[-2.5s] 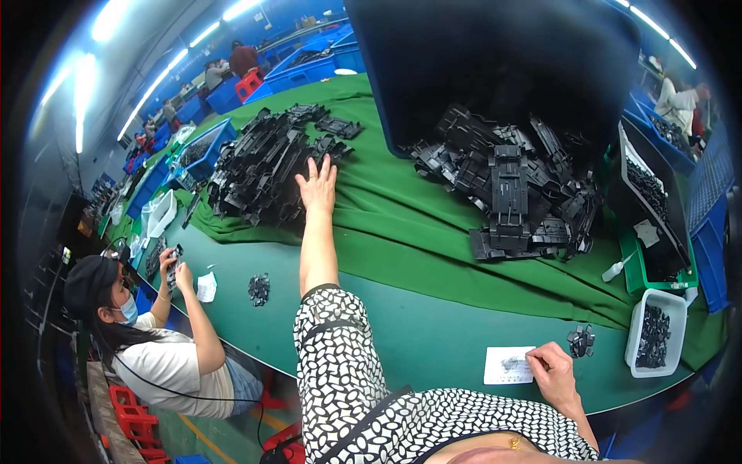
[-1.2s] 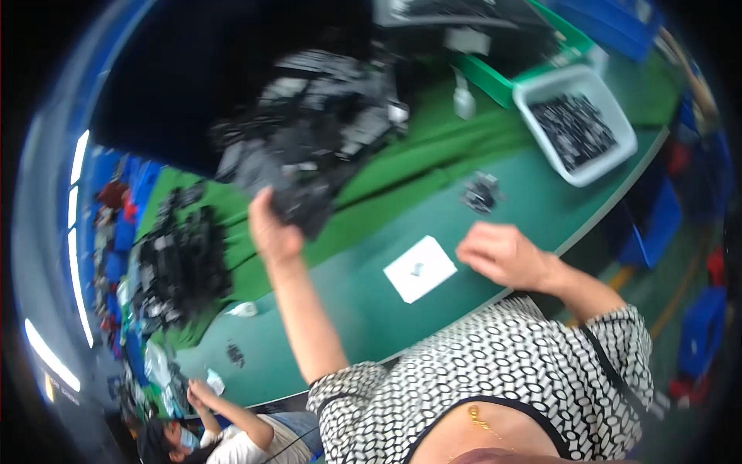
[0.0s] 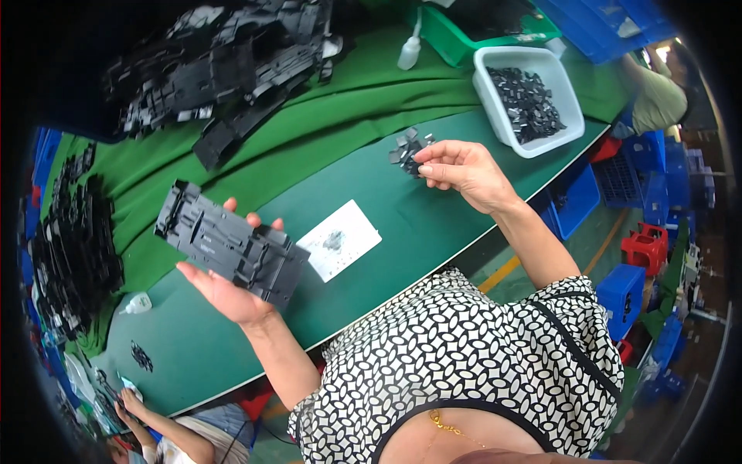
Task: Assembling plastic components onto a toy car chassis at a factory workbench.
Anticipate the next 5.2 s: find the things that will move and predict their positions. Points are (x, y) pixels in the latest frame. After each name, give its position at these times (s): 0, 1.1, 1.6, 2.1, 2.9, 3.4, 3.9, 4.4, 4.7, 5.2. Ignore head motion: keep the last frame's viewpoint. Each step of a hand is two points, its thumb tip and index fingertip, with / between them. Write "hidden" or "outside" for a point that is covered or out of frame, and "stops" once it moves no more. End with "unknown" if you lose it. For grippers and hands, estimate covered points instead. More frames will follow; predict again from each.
black toy car chassis: (232, 244) (225, 237) (221, 239) (224, 237) (233, 239) (232, 237) (231, 238) (215, 247) (216, 255) (223, 254)
small black plastic piece: (419, 169) (342, 233) (344, 239) (345, 231) (315, 245) (314, 249) (313, 251) (315, 255) (317, 250) (317, 249)
left hand: (183, 264)/(212, 204) (184, 254)/(211, 199) (181, 255)/(208, 199) (182, 256)/(209, 198) (189, 254)/(229, 200) (190, 256)/(231, 199) (190, 256)/(232, 198) (180, 288)/(208, 211) (186, 314)/(205, 220) (188, 313)/(206, 219)
right hand: (423, 169)/(417, 162) (352, 229)/(350, 223) (362, 240)/(355, 239) (346, 225)/(354, 225) (337, 242)/(327, 240) (340, 252)/(326, 249) (342, 259)/(330, 253) (331, 252)/(324, 244) (326, 255)/(329, 265) (324, 253)/(333, 264)

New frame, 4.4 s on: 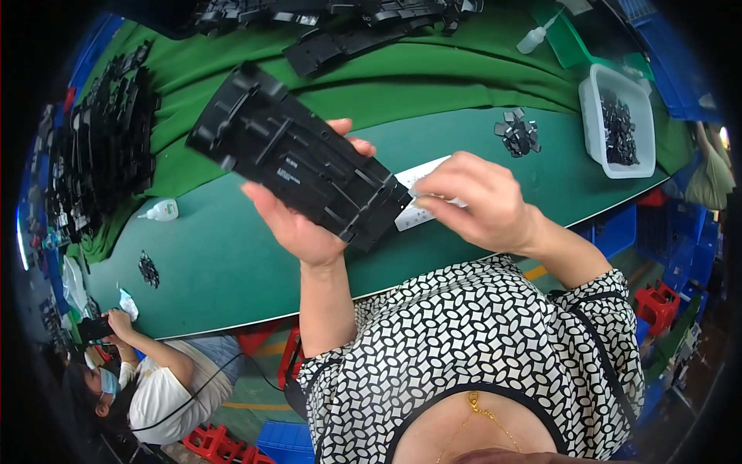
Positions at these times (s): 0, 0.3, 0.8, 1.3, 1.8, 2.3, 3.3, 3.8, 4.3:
small black plastic piece: hidden hidden hidden hidden hidden (528, 135) (528, 136) (474, 170) (440, 181)
left hand: (233, 197)/(299, 115) (238, 229)/(296, 123) (241, 227)/(298, 122) (237, 200)/(289, 122) (236, 174)/(289, 119) (235, 174)/(285, 120) (243, 170)/(288, 116) (240, 172)/(282, 114) (236, 171)/(283, 114)
right hand: (427, 199)/(424, 189) (416, 201)/(413, 213) (413, 199)/(416, 213) (438, 209)/(433, 214) (535, 152)/(537, 144) (533, 147)/(533, 133) (533, 143)/(531, 135) (483, 168)/(473, 162) (451, 180)/(445, 170)

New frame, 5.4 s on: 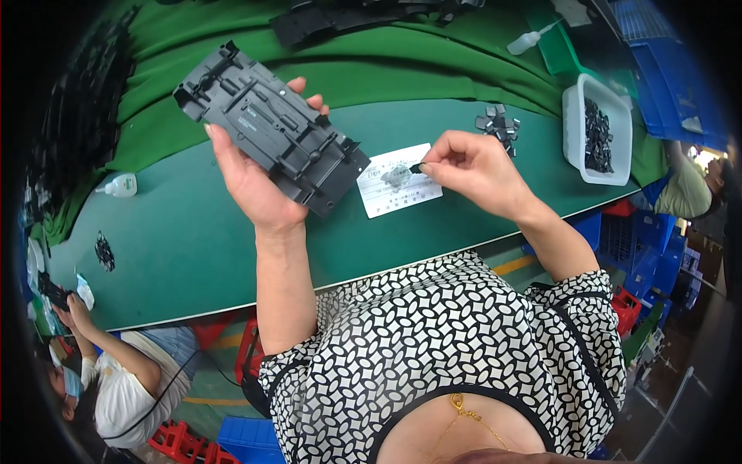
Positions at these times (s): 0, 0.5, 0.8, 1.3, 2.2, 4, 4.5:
black toy car chassis: (270, 128) (276, 127) (284, 126) (291, 116) (298, 116) (238, 123) (222, 117)
small black plastic piece: (415, 168) (423, 166) (412, 173) (332, 201) (332, 201) hidden hidden
left hand: (208, 132)/(266, 81) (214, 129)/(274, 81) (226, 124)/(293, 78) (234, 117)/(307, 79) (241, 116)/(314, 81) (195, 159)/(226, 86) (162, 127)/(199, 75)
right hand: (428, 170)/(431, 169) (432, 162)/(439, 168) (423, 172)/(422, 172) (361, 202)/(342, 198) (371, 212)/(349, 199) (380, 174)/(378, 196) (446, 174)/(441, 190)

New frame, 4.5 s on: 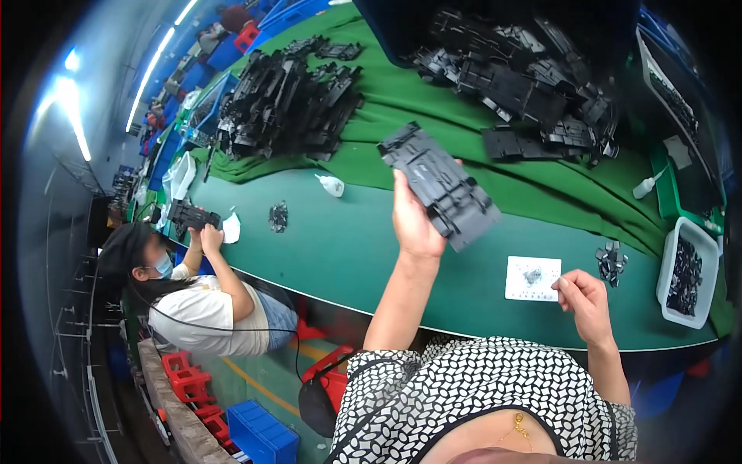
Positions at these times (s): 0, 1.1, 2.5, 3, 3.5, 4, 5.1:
black toy car chassis: (438, 186) (273, 108) hidden hidden hidden hidden hidden
black toy car chassis: (514, 92) (514, 92) (517, 91) (533, 217) (534, 274) (543, 230) (518, 217)
left hand: (396, 169)/(431, 150) (280, 114)/(276, 131) (480, 84)/(486, 87) (500, 210)/(508, 206) (477, 214)/(505, 227) (435, 220)/(491, 181) (441, 201)/(486, 180)
right hand: (562, 281)/(556, 292) (551, 284)/(541, 290) (566, 299)/(559, 305) (578, 284)/(570, 288) (576, 266)/(568, 280) (533, 274)/(519, 258) (607, 287)/(611, 277)

